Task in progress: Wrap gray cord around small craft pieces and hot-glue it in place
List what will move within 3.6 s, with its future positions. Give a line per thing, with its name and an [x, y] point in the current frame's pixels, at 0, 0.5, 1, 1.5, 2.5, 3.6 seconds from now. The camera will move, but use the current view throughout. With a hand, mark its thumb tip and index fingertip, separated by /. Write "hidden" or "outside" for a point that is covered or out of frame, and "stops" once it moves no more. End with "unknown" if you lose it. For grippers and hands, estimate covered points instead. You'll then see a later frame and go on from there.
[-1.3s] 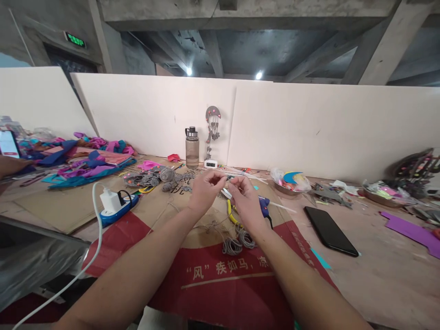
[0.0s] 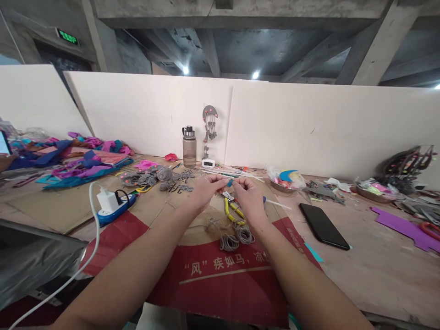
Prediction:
left hand: [229, 180]/[228, 185] [233, 184]/[232, 186] [233, 185]/[233, 185] [230, 182]/[230, 185] [229, 185]/[229, 187] [226, 190]/[231, 191]
right hand: [233, 182]/[232, 184] [234, 184]/[232, 186] [234, 183]/[233, 185] [234, 185]/[234, 182] [234, 186]/[233, 187] [233, 191]/[230, 191]

